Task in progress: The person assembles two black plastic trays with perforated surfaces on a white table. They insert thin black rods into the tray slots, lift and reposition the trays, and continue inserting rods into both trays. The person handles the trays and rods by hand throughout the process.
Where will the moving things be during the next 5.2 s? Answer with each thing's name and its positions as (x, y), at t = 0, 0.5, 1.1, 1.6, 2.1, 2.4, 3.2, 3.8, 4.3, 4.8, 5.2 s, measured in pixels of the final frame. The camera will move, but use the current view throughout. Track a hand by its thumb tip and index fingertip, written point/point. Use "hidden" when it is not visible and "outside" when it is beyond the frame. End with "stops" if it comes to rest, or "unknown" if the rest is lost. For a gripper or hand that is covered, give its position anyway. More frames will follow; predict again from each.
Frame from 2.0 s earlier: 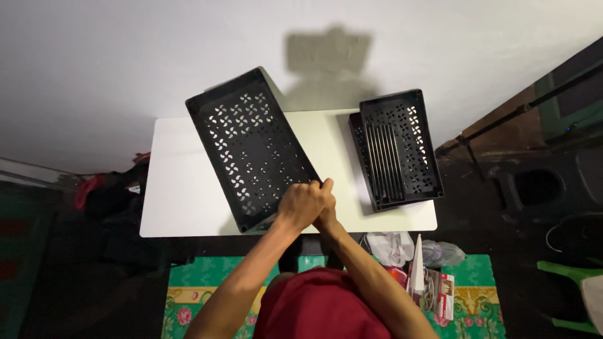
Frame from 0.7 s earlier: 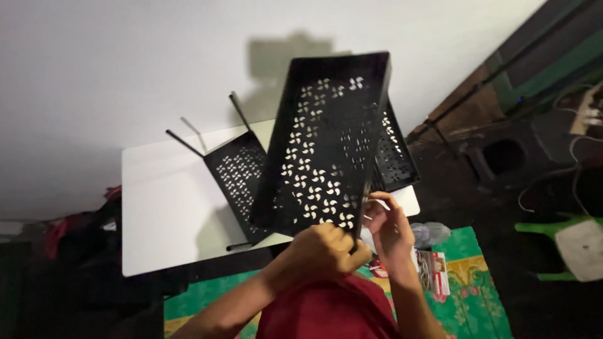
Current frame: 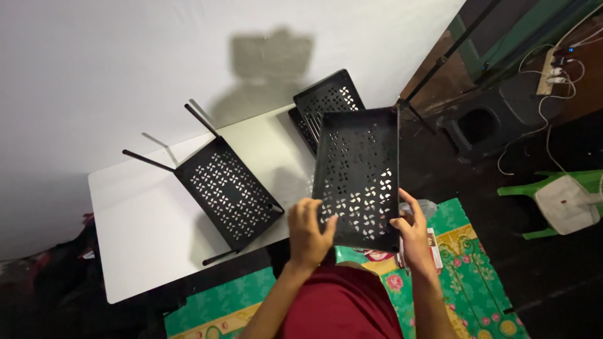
black perforated plastic tray: (358, 177) (297, 184) (274, 191) (277, 188) (279, 186) (281, 186) (277, 180) (277, 180) (277, 180) hidden hidden
stacked black trays holding loose rods: (328, 100) (328, 100) (328, 100) (332, 139) (327, 148) (328, 150) (336, 150) (335, 144) (341, 146) (274, 165) (273, 173)
left hand: (334, 217)/(318, 202) (287, 220)/(287, 220) (263, 225)/(257, 224) (265, 223)/(257, 218) (269, 224)/(263, 219) (271, 225)/(266, 220) (347, 200)/(329, 195) (333, 207)/(317, 191) (331, 200)/(314, 184) (263, 220)/(254, 203) (257, 230)/(252, 215)
right hand: (394, 221)/(397, 190) (336, 197)/(334, 177) (381, 158)/(390, 147) (382, 153)/(380, 152) (381, 158)/(377, 155) (379, 159)/(378, 157) (383, 173)/(380, 166) (385, 177)/(380, 170) (385, 186)/(383, 180) (323, 198)/(320, 189) (316, 210)/(314, 201)

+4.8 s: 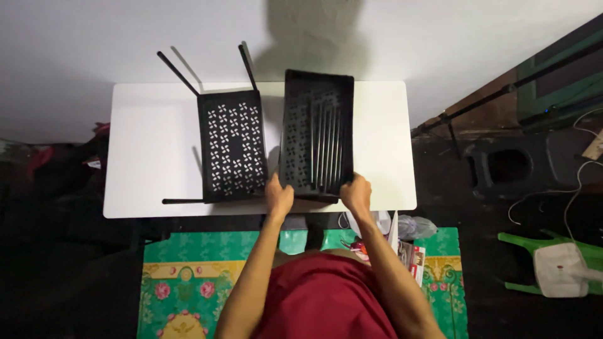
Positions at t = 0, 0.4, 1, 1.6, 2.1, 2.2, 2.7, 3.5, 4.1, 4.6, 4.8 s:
stacked black trays holding loose rods: (317, 135) (312, 142) (331, 136) (374, 125) (379, 124) stops
black perforated tray with upright corner rods: (233, 146) (233, 146) (233, 146) (233, 146) (233, 146) (233, 146) (233, 146) (244, 142) (249, 142) stops
left hand: (286, 185)/(282, 165) (277, 193)/(276, 177) (307, 184)/(297, 160) (352, 175)/(333, 146) (330, 220)/(327, 214) (302, 239)/(300, 234) (214, 212)/(204, 205) (282, 201)/(286, 192) (298, 182)/(302, 175) (296, 182)/(301, 175) (294, 184)/(297, 181)
right hand: (350, 183)/(349, 174) (339, 192)/(339, 183) (359, 182)/(358, 182) (403, 169)/(398, 174) (396, 199)/(407, 197) (372, 196)/(373, 193) (243, 190)/(247, 189) (277, 189)/(277, 181) (295, 169)/(296, 164) (303, 168)/(308, 169) (302, 172)/(302, 173)

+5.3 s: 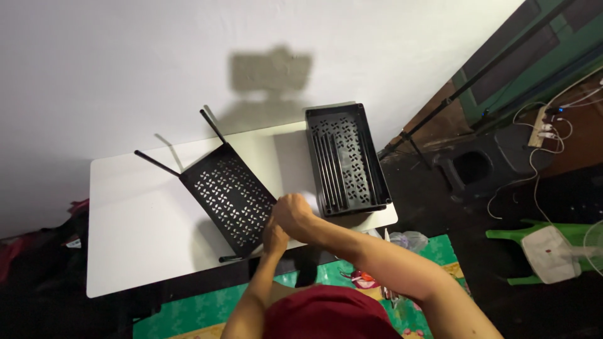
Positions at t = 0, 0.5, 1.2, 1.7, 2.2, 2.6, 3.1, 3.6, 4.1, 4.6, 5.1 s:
right hand: (291, 223)/(290, 221) (290, 221)/(290, 220) (286, 219)/(287, 218) (290, 219)/(289, 214) (283, 215)/(283, 211) (276, 209)/(278, 208) (291, 205)/(292, 199) (292, 208)/(293, 202) (289, 211)/(294, 207) (282, 212)/(295, 212) (284, 214)/(294, 215)

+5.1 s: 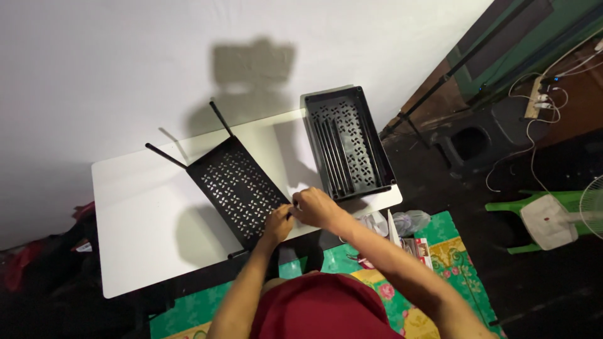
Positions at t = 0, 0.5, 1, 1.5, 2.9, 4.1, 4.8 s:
left hand: (291, 217)/(294, 208) (294, 216)/(295, 211) (291, 214)/(294, 210) (296, 219)/(299, 214) (296, 216)/(296, 212) (300, 207)/(300, 206) (300, 210)/(301, 207)
right hand: (289, 207)/(298, 207) (287, 208)/(292, 206) (287, 207)/(296, 207) (291, 210)/(302, 210) (292, 207)/(299, 205) (298, 201)/(304, 201) (301, 206)/(305, 201)

